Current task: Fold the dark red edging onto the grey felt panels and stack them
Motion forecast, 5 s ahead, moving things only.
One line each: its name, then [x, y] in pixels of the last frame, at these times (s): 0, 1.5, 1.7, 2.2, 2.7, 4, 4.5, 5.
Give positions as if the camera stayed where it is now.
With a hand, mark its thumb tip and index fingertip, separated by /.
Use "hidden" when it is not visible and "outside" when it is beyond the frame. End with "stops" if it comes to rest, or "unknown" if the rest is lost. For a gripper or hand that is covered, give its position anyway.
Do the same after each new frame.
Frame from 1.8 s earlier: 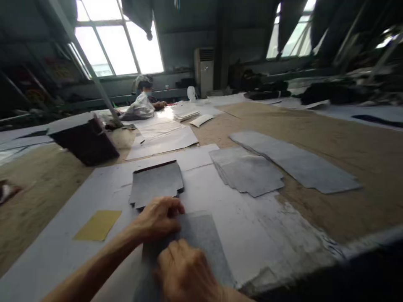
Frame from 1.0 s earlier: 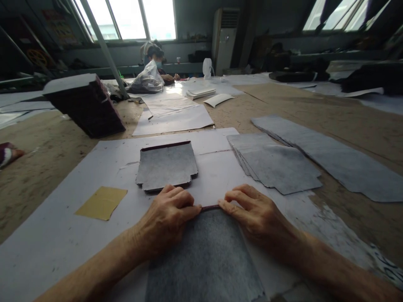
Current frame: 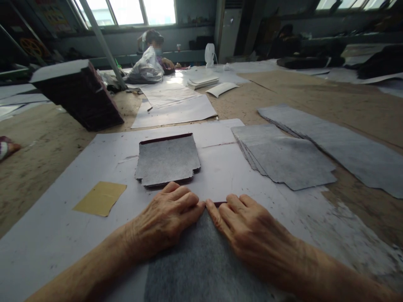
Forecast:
grey felt panel with dark red edging: [205, 262] [178, 243] [178, 245] [170, 243] [169, 243] [184, 235] [167, 226] [147, 182]
left hand: [193, 212]/[206, 208] [151, 213]/[169, 211] [149, 214]/[165, 217] [140, 218]/[158, 220] [141, 251]/[159, 241] unknown
right hand: [230, 222]/[210, 205] [240, 220]/[214, 205] [257, 218]/[234, 204] [180, 215]/[166, 215] [177, 212]/[157, 206] [208, 214]/[211, 228] [216, 205]/[214, 214] [200, 129]/[210, 138]

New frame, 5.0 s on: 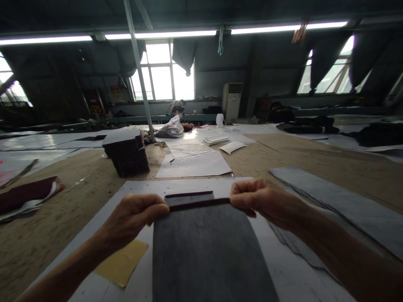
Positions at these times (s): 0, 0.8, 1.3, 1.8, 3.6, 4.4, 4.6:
grey felt panel with dark red edging: [208, 264] [187, 225] [190, 221] stops
grey felt panel with dark red edging: [315, 239] [315, 239] [315, 239] [309, 222] hidden outside outside
right hand: [229, 203]/[237, 211] [206, 194]/[209, 193] [243, 210]/[242, 207] [290, 233]/[299, 238] unknown

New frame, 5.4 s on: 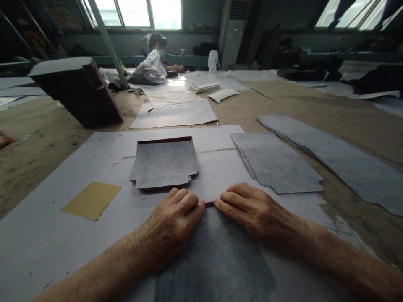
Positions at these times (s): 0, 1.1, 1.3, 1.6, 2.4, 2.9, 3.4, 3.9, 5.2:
grey felt panel with dark red edging: [211, 260] [207, 259] [210, 260] [209, 262] [204, 264] [197, 255] [195, 256] [196, 252] [209, 261]
left hand: [198, 212]/[209, 206] [193, 213]/[209, 207] [192, 211]/[209, 209] [192, 211]/[209, 210] [169, 215]/[187, 212] [165, 215]/[178, 216] [149, 215]/[167, 213] [145, 261]/[165, 244] [148, 268]/[169, 247]
right hand: [229, 211]/[216, 205] [243, 204]/[231, 198] [251, 209]/[233, 204] [252, 193]/[245, 188] [213, 215]/[198, 205] [193, 215]/[184, 215] [190, 215]/[173, 209] [196, 214]/[166, 207] [194, 209]/[174, 205]

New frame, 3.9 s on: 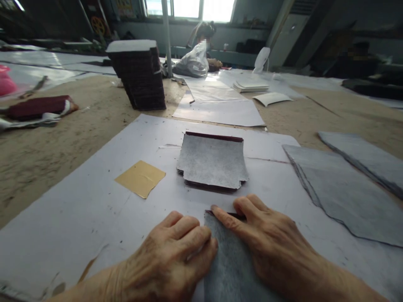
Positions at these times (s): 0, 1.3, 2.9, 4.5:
grey felt panel with dark red edging: [249, 273] [260, 290] [236, 258] [218, 163]
left hand: [203, 266]/[218, 252] [200, 272]/[221, 257] [177, 221]/[174, 214] [284, 202]/[295, 195]
right hand: [248, 229]/[214, 210] [245, 222]/[221, 210] [351, 270]/[361, 290] [339, 199]/[342, 205]

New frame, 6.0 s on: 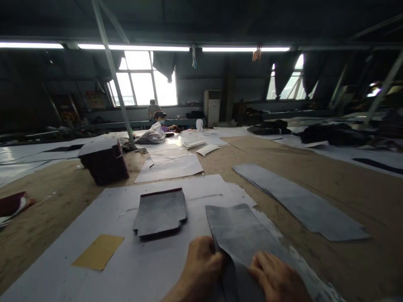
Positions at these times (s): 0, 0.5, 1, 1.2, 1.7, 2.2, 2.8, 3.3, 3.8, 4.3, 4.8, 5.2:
grey felt panel with dark red edging: [246, 247] [262, 242] [303, 271] outside outside outside outside outside outside outside outside [185, 298]
stack of flat grey felt panels: [244, 245] [247, 266] [245, 268] [245, 268] [248, 236] [258, 240] stops
left hand: [220, 255]/[220, 262] [221, 266]/[223, 258] [206, 237]/[206, 239] [174, 239]/[172, 264] [161, 281]/[172, 267] [169, 271]/[178, 263] [164, 261]/[181, 254] [162, 263]/[181, 255] [161, 262]/[181, 256] [163, 259]/[181, 253] [191, 254]/[200, 245] [194, 256]/[204, 259]
right hand: [252, 264]/[253, 277] [263, 235]/[263, 244] [294, 269]/[289, 274] outside [254, 256]/[243, 244] [192, 253]/[184, 247] [198, 259]/[187, 258] [206, 260]/[196, 258] [214, 259]/[202, 256] [215, 270]/[204, 272] [212, 272]/[204, 277] [217, 277]/[203, 270]

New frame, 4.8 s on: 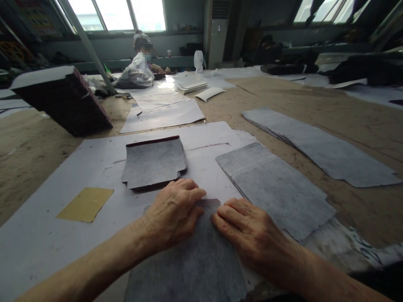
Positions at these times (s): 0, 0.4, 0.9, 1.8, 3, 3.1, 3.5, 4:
grey felt panel with dark red edging: [186, 260] [193, 257] [193, 258] [182, 259] [165, 266] [168, 263] [169, 259] [161, 248]
left hand: [197, 206]/[207, 197] [201, 209]/[213, 211] [209, 219]/[212, 215] [168, 214]/[181, 212] [155, 214]/[172, 211] [146, 212]/[164, 212] [146, 217]/[163, 208] [127, 224]/[148, 215]
right hand: [224, 225]/[214, 227] [232, 231]/[213, 223] [234, 222]/[217, 206] [227, 221]/[204, 210] [196, 216]/[184, 215] [195, 216]/[180, 211] [190, 216]/[171, 209] [170, 213]/[154, 212]

